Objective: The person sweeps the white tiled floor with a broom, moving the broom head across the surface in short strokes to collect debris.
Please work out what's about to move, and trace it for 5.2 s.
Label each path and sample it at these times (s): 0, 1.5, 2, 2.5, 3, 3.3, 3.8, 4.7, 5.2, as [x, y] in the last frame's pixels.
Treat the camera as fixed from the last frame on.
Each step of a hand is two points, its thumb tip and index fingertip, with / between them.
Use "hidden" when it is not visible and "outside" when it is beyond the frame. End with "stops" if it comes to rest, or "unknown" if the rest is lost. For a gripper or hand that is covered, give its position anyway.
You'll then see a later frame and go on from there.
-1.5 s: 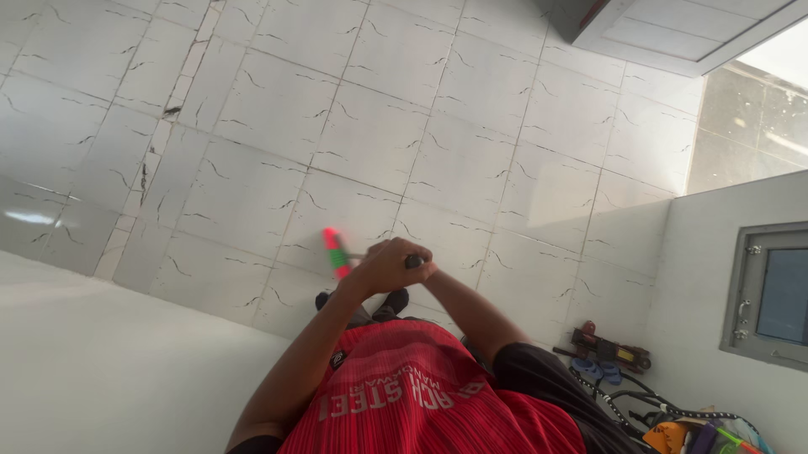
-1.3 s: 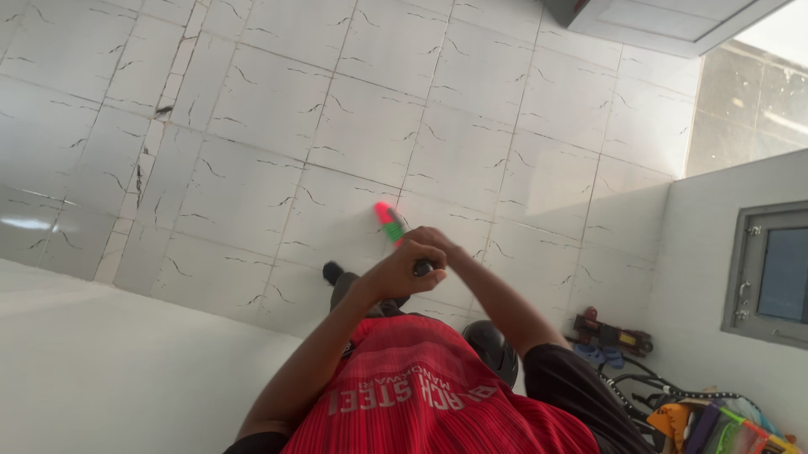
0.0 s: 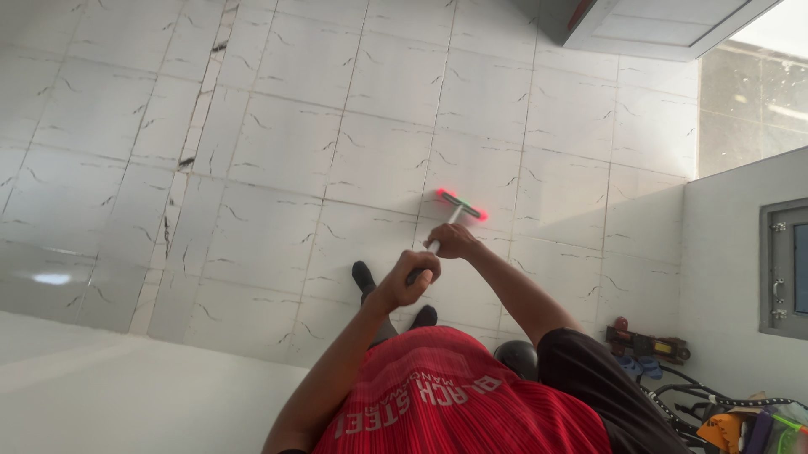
broom with pink and green bristles: [452, 221] [344, 205] [406, 183] [353, 184] [331, 194] [345, 185] [259, 192] [355, 152] [300, 130]
left hand: [428, 274]/[433, 274] [394, 232]/[384, 234] [407, 223]/[411, 221] [362, 163]/[355, 175] [383, 199]/[384, 199] [379, 203]/[385, 200] [309, 176]/[301, 182] [290, 137]/[315, 163] [370, 133]/[367, 138]
right hand: [428, 248]/[431, 247] [352, 228]/[359, 229] [402, 211]/[400, 207] [350, 204]/[355, 201] [356, 207]/[362, 203] [362, 212]/[368, 206] [303, 190]/[303, 196] [377, 179]/[369, 167] [313, 161]/[313, 159]

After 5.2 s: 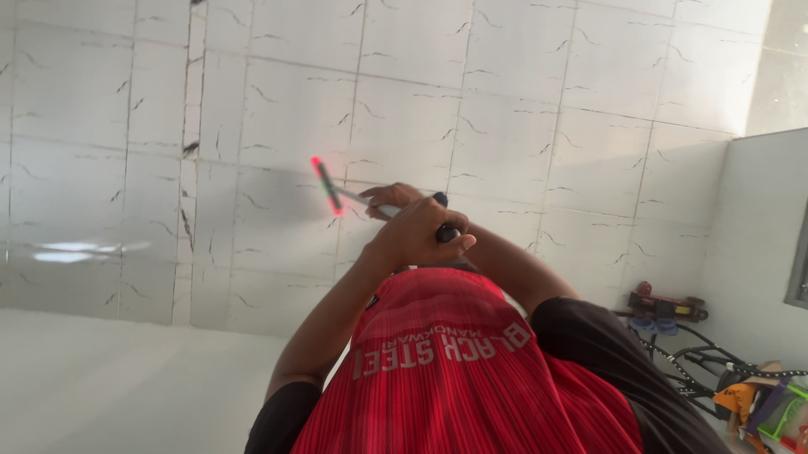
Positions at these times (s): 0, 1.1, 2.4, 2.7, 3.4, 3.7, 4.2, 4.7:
broom with pink and green bristles: [366, 202] [440, 115] [475, 69] [487, 66] [486, 32] outside outside outside
left hand: [471, 243]/[460, 237] [531, 152]/[521, 157] [563, 79]/[539, 100] [548, 58]/[539, 79] [565, 38]/[532, 51] outside outside outside
right hand: [371, 212]/[371, 210] [438, 148]/[439, 142] [464, 113]/[460, 110] [479, 126]/[476, 111] [458, 65]/[461, 64] [421, 15]/[425, 15] [460, 32]/[461, 33] [417, 3]/[423, 7]

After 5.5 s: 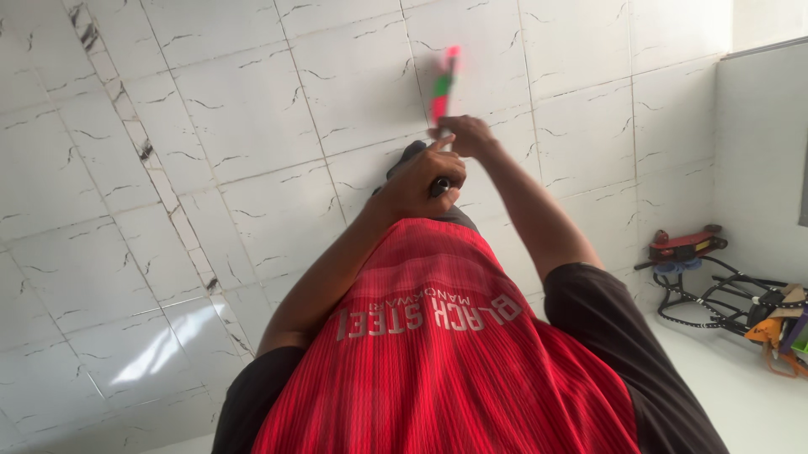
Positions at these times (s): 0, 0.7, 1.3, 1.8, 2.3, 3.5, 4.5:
broom with pink and green bristles: [444, 122] [386, 58] [470, 40] [429, 18] outside outside outside
left hand: [452, 194]/[445, 191] [490, 81]/[489, 92] [489, 59]/[473, 73] [427, 21]/[424, 28] outside outside outside
right hand: [431, 136]/[442, 135] [377, 88]/[379, 75] [455, 81]/[449, 78] [413, 47]/[412, 45] [388, 2]/outside outside outside

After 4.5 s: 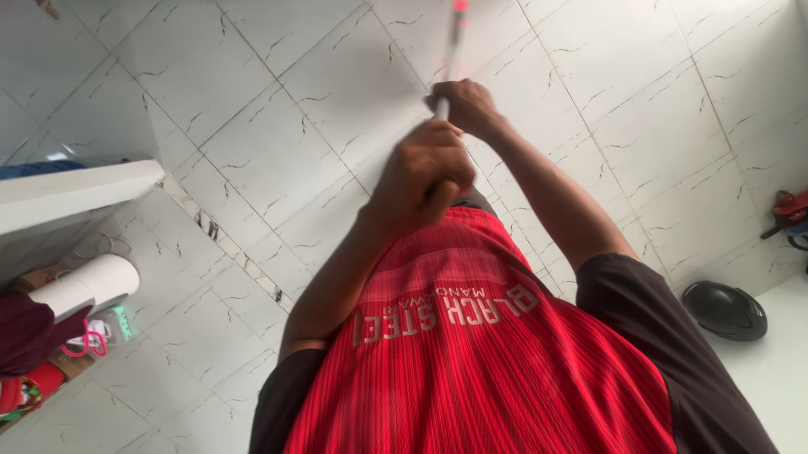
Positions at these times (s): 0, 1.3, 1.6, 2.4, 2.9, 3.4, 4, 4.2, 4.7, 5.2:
broom with pink and green bristles: [443, 103] outside outside outside outside outside outside outside [591, 16] [612, 20]
left hand: [448, 174]/[453, 189] outside outside outside outside outside outside outside outside outside
right hand: [429, 104]/[436, 107] [472, 39]/[470, 35] [508, 28]/[509, 30] outside outside outside outside outside [532, 53]/[531, 62] [561, 18]/[564, 30]

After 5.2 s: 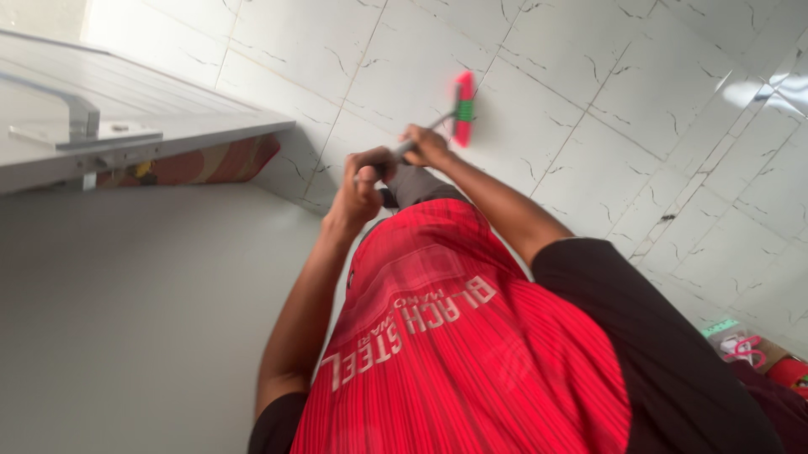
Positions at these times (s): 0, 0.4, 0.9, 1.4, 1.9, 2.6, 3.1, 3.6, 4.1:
broom with pink and green bristles: [423, 134] [356, 83] [458, 85] [515, 90] outside outside outside outside outside
left hand: [370, 168]/[384, 177] [426, 147]/[383, 147] [469, 159]/[452, 132] [502, 130]/[486, 131] [472, 36]/[458, 36] outside outside outside outside
right hand: [399, 145]/[403, 135] [334, 88]/[347, 96] [430, 106]/[431, 94] [475, 105]/[484, 105] [378, 12]/[383, 30] outside outside outside outside

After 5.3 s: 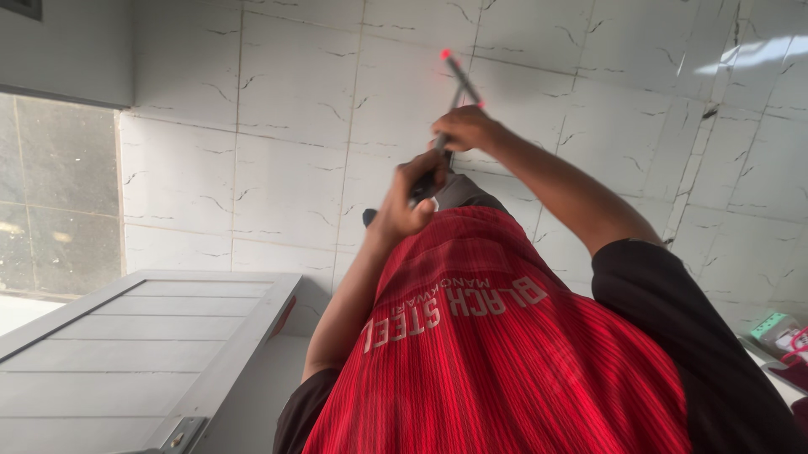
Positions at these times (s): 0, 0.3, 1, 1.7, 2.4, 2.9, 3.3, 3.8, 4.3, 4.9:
broom with pink and green bristles: [447, 129] [499, 85] [426, 69] [536, 28] [463, 21] outside outside outside outside outside
left hand: [429, 205]/[438, 177] [498, 145]/[491, 138] [536, 83]/[493, 91] [548, 28]/[530, 56] [586, 5]/[529, 33] outside/[577, 8] outside outside outside outside
right hand: [433, 148]/[443, 140] [478, 110]/[492, 105] [409, 107]/[404, 101] [498, 78]/[499, 60] [423, 94]/[425, 77] [517, 40]/[521, 22] [558, 3]/outside outside outside outside

